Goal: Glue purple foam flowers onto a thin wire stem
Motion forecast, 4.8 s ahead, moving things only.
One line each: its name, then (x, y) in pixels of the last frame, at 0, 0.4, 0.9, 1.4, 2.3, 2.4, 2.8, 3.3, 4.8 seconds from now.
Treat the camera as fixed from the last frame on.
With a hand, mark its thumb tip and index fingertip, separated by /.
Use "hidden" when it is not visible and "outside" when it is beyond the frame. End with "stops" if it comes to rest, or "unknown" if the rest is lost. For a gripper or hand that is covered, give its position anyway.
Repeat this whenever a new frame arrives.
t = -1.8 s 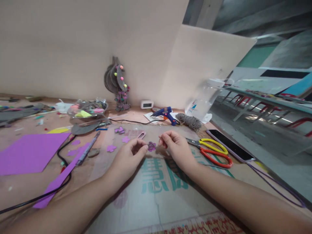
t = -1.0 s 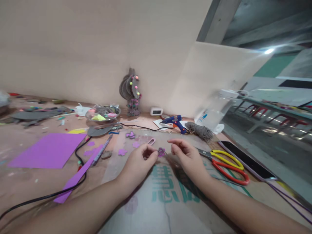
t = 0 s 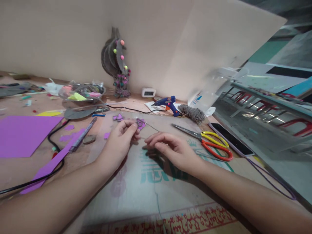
purple foam flower with thin stem: (140, 124) (146, 127) (147, 129) (153, 133) (153, 133) (153, 133) (153, 134) (153, 137) (160, 143)
left hand: (140, 124)/(137, 126) (144, 127)/(142, 132) (145, 130)/(144, 133) (149, 135)/(147, 136) (150, 134)/(147, 136) (149, 134)/(147, 136) (149, 135)/(148, 137) (152, 137)/(151, 140) (156, 145)/(155, 148)
right hand: (157, 142)/(154, 148) (166, 132)/(165, 140) (166, 139)/(162, 139) (160, 131)/(156, 129) (172, 120)/(170, 116) (175, 118)/(175, 122) (159, 132)/(156, 133) (157, 133)/(155, 136) (171, 123)/(167, 121)

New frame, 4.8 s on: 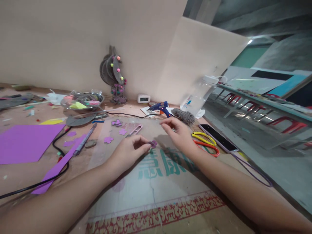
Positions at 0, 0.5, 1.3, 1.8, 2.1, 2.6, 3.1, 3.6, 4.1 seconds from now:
purple foam flower with thin stem: (154, 144) (153, 142) (152, 145) (155, 149) (156, 153) (157, 153) (156, 156) (155, 154) (152, 142)
pink thread snips: (135, 131) (130, 131) (164, 134) (169, 139) (166, 139) (162, 146) (161, 149) (162, 145) (164, 126)
left hand: (150, 145)/(150, 148) (150, 143)/(151, 147) (147, 147)/(150, 147) (149, 146)/(151, 149) (149, 149)/(152, 152) (150, 150)/(153, 153) (151, 151)/(152, 155) (150, 150)/(151, 153) (149, 142)/(149, 145)
right hand: (163, 125)/(160, 124) (137, 131)/(135, 129) (169, 136)/(162, 133) (167, 144)/(161, 134) (167, 143)/(162, 137) (164, 148)/(161, 144) (164, 152)/(160, 144) (165, 145)/(162, 142) (164, 133)/(159, 128)

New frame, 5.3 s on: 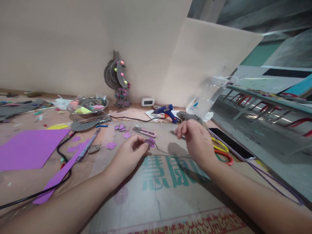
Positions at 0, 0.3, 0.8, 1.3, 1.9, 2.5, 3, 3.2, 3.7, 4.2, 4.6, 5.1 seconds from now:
purple foam flower with thin stem: (151, 142) (153, 141) (153, 141) (152, 140) (154, 143) (167, 131) (154, 143) (153, 142) (153, 142) (154, 143) (151, 139) (151, 139)
left hand: (150, 143)/(148, 146) (150, 143)/(149, 146) (151, 143)/(150, 146) (150, 144)/(150, 146) (152, 152)/(154, 133) (139, 132)/(144, 138) (150, 144)/(153, 146) (149, 142)/(151, 146) (150, 142)/(152, 145) (151, 143)/(152, 146) (147, 139)/(149, 143) (148, 140)/(148, 144)
right hand: (184, 124)/(180, 131) (156, 142)/(154, 140) (157, 140)/(150, 141) (157, 138)/(156, 141) (155, 141)/(156, 146) (169, 129)/(169, 136) (157, 143)/(158, 148) (156, 144)/(160, 148) (165, 137)/(159, 137) (157, 144)/(157, 135) (161, 142)/(156, 138) (159, 143)/(159, 144)

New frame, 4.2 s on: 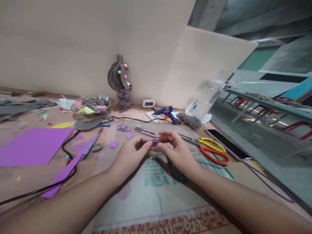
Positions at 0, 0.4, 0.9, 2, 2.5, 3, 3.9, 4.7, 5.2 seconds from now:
left hand: (152, 142)/(154, 146) (149, 139)/(150, 143) (149, 140)/(150, 144) (148, 137)/(148, 142) (150, 138)/(149, 142) (150, 140)/(150, 143) (151, 142)/(154, 142) (152, 143)/(152, 144) (153, 144)/(152, 146)
right hand: (158, 144)/(159, 135) (162, 142)/(157, 138) (160, 142)/(160, 144) (182, 123)/(177, 126) unknown

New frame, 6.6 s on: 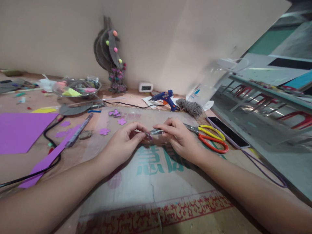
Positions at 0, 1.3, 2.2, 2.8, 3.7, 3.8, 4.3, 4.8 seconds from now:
purple foam flower with thin stem: (148, 136) (149, 135) (148, 138) (147, 135) (147, 129) (148, 128) (152, 132) (151, 131)
pink thread snips: (158, 132) (159, 130) (157, 133) (161, 118) (148, 118) stops
left hand: (146, 133)/(148, 134) (147, 132)/(147, 133) (146, 133)/(149, 135) (146, 131)/(152, 127) (144, 126)/(143, 129) (145, 128)/(144, 130) (150, 133)/(151, 131) (148, 132)/(148, 134)
right hand: (165, 132)/(153, 127) (165, 131)/(155, 124) (162, 134)/(152, 128) (165, 123)/(158, 112) (148, 127)/(147, 128) (148, 127)/(149, 135) (154, 131)/(156, 139) (157, 130)/(155, 134)

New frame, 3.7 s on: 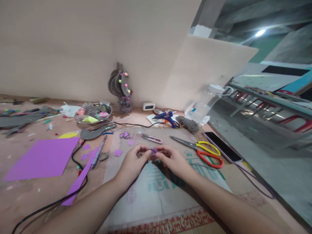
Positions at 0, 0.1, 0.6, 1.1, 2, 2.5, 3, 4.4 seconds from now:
blue hot glue gun: (166, 117) (166, 117) (166, 117) (166, 117) (167, 116) (171, 113) (187, 142) (181, 155)
left hand: (152, 150)/(150, 151) (152, 151)/(151, 151) (156, 155)/(157, 152) (155, 154)/(155, 155) (154, 149)/(152, 155) (154, 151)/(153, 156) (153, 150)/(151, 155) (153, 153)/(152, 158)
right hand: (155, 152)/(153, 150) (155, 151)/(156, 156) (159, 154)/(161, 160) (161, 153)/(160, 155) (175, 122)/(177, 117) (168, 119)/(170, 119) (179, 149)/(179, 153) (174, 160)/(179, 161)

